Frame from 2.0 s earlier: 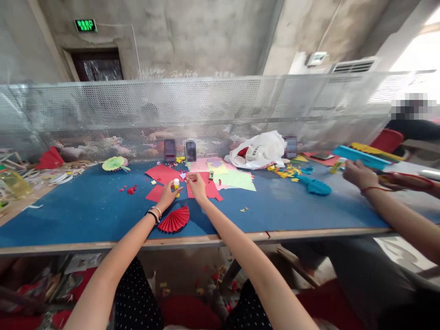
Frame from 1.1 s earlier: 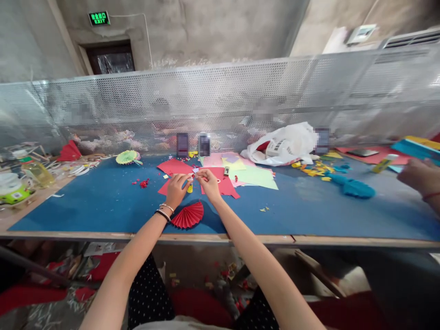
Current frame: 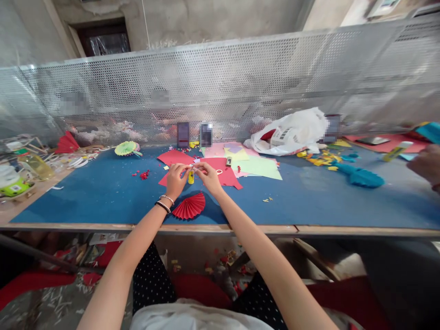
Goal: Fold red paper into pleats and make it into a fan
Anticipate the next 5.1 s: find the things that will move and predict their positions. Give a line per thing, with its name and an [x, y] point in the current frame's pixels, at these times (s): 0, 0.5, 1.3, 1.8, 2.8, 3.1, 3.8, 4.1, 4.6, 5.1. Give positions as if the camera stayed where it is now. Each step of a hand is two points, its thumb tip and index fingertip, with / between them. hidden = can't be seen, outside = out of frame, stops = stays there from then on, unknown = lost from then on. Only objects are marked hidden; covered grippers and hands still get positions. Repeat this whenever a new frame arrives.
left hand: [191, 170]/[190, 168] [191, 171]/[190, 163] [191, 177]/[191, 171] stops

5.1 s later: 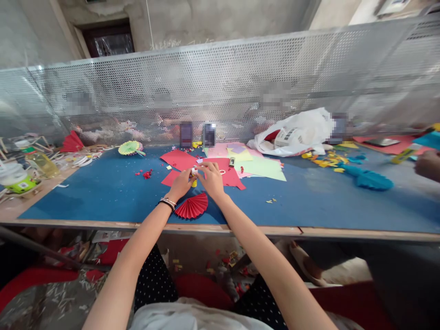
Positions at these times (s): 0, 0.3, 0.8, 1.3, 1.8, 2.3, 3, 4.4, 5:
red pleated paper fan: [192, 206] [192, 206] [192, 206] [192, 206] [192, 206] [192, 206] [192, 204] [185, 187] [186, 187]
yellow glue stick: [195, 180] [194, 178] [194, 178] [195, 178] [194, 175] [191, 175] [191, 171] stops
thin paper strip: [197, 169] [197, 169] [197, 168] [200, 167] [206, 164] [216, 162] [211, 168] [199, 169] [199, 170]
left hand: [196, 176]/[195, 172] [195, 176]/[195, 172] [195, 176]/[194, 172] [195, 174]/[193, 172] [196, 174]/[191, 170] [194, 170]/[186, 164] [201, 196]/[199, 196] [195, 175]/[197, 176] [197, 176]/[198, 176]
right hand: [197, 172]/[194, 168] [196, 171]/[194, 170] [195, 171]/[194, 171] [198, 169]/[196, 166] [204, 166]/[201, 165] [219, 158]/[213, 160] [213, 160]/[208, 164] [201, 172]/[198, 171] [202, 172]/[199, 172]

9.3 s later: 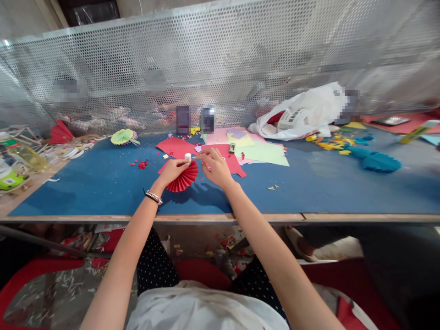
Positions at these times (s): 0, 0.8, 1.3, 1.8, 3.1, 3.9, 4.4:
thin paper strip: [197, 157] [195, 162] [195, 164] stops
right hand: [203, 163]/[194, 159] [198, 164]/[195, 164] [199, 165]/[197, 167] [198, 168]/[196, 170] [198, 167]/[196, 169] [199, 166]/[195, 166] [197, 163]/[195, 166]

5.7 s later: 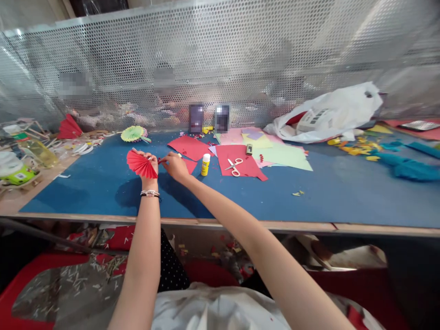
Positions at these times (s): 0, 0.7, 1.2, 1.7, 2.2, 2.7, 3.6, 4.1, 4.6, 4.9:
red pleated paper fan: [142, 165] [174, 177] [197, 185] [201, 187] [200, 186] [202, 184] stops
thin paper strip: [162, 160] [208, 152] [208, 157] [212, 155] [208, 155] [207, 153] [212, 152] [211, 150] [211, 150] [208, 154]
right hand: [163, 162]/[160, 162] [213, 156]/[207, 153] [211, 160]/[205, 157] [216, 155]/[209, 156] [208, 158]/[206, 157] [209, 157]/[205, 152] [213, 151]/[208, 153] [212, 149]/[210, 152] [213, 150]/[209, 149] [209, 157]/[206, 153]

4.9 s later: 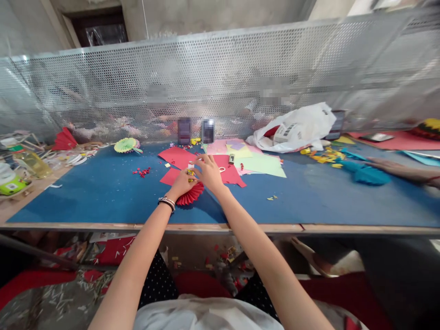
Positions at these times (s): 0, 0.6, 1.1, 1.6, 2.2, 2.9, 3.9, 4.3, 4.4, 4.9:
thin paper strip: [192, 165] [187, 167] [185, 169] [184, 170] [182, 170] [190, 166] [193, 165] [193, 164] [192, 163] [197, 160]
right hand: [193, 167]/[191, 164] [193, 167]/[189, 165] [193, 168]/[188, 159] [192, 168]/[188, 164] [192, 168]/[188, 165] [193, 167]/[190, 162] [194, 166]/[192, 167] [195, 164]/[191, 166] [195, 164]/[191, 166] [199, 159]/[194, 160]

